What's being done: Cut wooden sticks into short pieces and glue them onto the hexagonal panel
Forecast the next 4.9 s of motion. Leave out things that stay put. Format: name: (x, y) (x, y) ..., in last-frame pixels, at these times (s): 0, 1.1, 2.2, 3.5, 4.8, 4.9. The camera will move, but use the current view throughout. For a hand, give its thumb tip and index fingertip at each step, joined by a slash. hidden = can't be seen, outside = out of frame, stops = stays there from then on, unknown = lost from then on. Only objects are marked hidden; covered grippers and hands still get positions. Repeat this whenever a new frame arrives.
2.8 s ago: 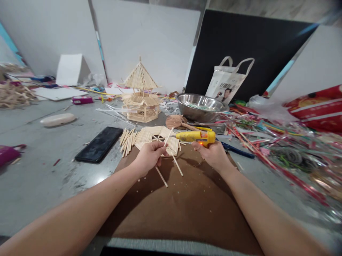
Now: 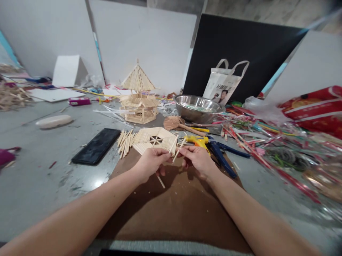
thin wooden stick: (173, 145) (176, 149) (173, 154) (176, 159) (176, 157) (175, 155)
thin wooden stick: (179, 150) (178, 149) (174, 154) (177, 159) (177, 157) (176, 156)
left hand: (173, 154)/(173, 157) (175, 160)/(176, 161) (176, 165)/(176, 168) (179, 173)/(176, 177) (179, 172)/(180, 174) (179, 170)/(180, 172)

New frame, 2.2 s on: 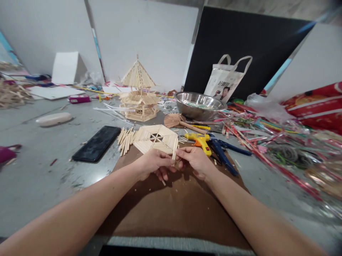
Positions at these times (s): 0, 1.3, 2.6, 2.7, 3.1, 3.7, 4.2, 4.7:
thin wooden stick: (174, 151) (177, 156) (177, 154) (176, 152) (177, 154) (176, 155) (172, 146) (158, 131)
thin wooden stick: (163, 181) (163, 181) (163, 181) (163, 181) (163, 181) (163, 181) (163, 181) (155, 169)
left hand: (178, 162)/(177, 166) (180, 170)/(177, 174) (181, 169)/(181, 171) (180, 167)/(181, 170) (180, 167)/(183, 169) (179, 166)/(180, 170) (176, 158)/(175, 161) (165, 141)/(165, 142)
right hand: (175, 150)/(176, 154) (181, 148)/(176, 147) (183, 145)/(177, 145) (183, 144)/(176, 144) (181, 146)/(176, 143) (180, 147)/(175, 145) (181, 145)/(176, 146) (161, 178)/(164, 175)

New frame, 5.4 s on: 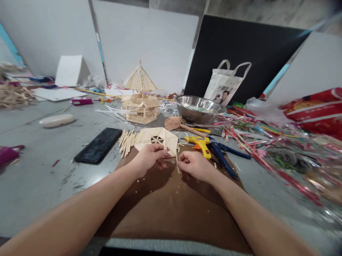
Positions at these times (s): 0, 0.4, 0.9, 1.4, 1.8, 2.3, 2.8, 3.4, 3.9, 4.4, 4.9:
yellow hot glue gun: (201, 144) (201, 144) (200, 136) (197, 137) (192, 144) (192, 145) (192, 144) (198, 142) (204, 137) (200, 138) (200, 138)
thin wooden stick: (177, 164) (174, 171) stops
left hand: (171, 151)/(170, 152) (168, 149)/(168, 149) (167, 149)/(166, 152) (166, 147)/(164, 149) (165, 146)/(165, 148) (166, 147)/(165, 149) (166, 146)/(165, 150) (169, 150)/(170, 153) (169, 150)/(170, 153) (169, 149)/(170, 153) (165, 145)/(167, 147)
right hand: (178, 164)/(179, 168) (188, 150)/(192, 152) (199, 145)/(202, 143) (190, 150)/(188, 144) (185, 153)/(183, 148) (184, 152)/(182, 145) (185, 152)/(188, 154) (195, 146)/(195, 154) (202, 139)/(198, 146) (201, 142)/(195, 151) (192, 144)/(194, 146)

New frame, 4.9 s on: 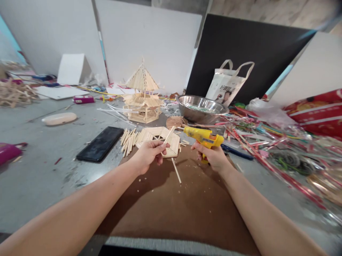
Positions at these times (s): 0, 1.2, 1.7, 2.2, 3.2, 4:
yellow hot glue gun: (205, 138) (195, 148) (197, 146) (205, 135) (194, 147) (191, 145)
right hand: (195, 144)/(196, 146) (186, 154)/(189, 153) (188, 153)/(190, 151) (199, 140)/(199, 143) (195, 144)/(193, 150) (197, 154)/(199, 150)

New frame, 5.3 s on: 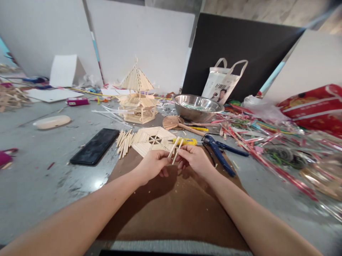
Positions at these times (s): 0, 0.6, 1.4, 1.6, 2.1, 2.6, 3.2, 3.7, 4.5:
thin wooden stick: (174, 147) (176, 150) (178, 150) (177, 149) (177, 150) (177, 149) (180, 151) stops
left hand: (173, 160)/(178, 159) (175, 162)/(181, 162) (177, 158)/(181, 163) (176, 158)/(180, 162) (177, 161)/(181, 164) (178, 161)/(179, 165) (177, 162)/(178, 167) (176, 162)/(176, 168) (176, 162)/(175, 170)

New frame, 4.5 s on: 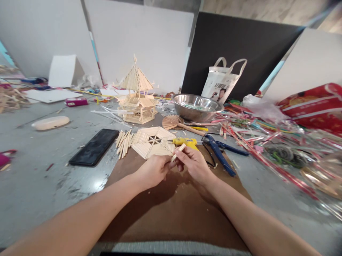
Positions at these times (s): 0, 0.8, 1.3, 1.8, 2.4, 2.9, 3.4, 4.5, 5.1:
right hand: (177, 151)/(175, 156) (181, 148)/(178, 152) (181, 150)/(185, 144) (181, 150)/(184, 145) (184, 146)/(183, 142) (182, 145)/(179, 148) (172, 155)/(175, 157) (176, 152)/(175, 159) (178, 149)/(177, 152)

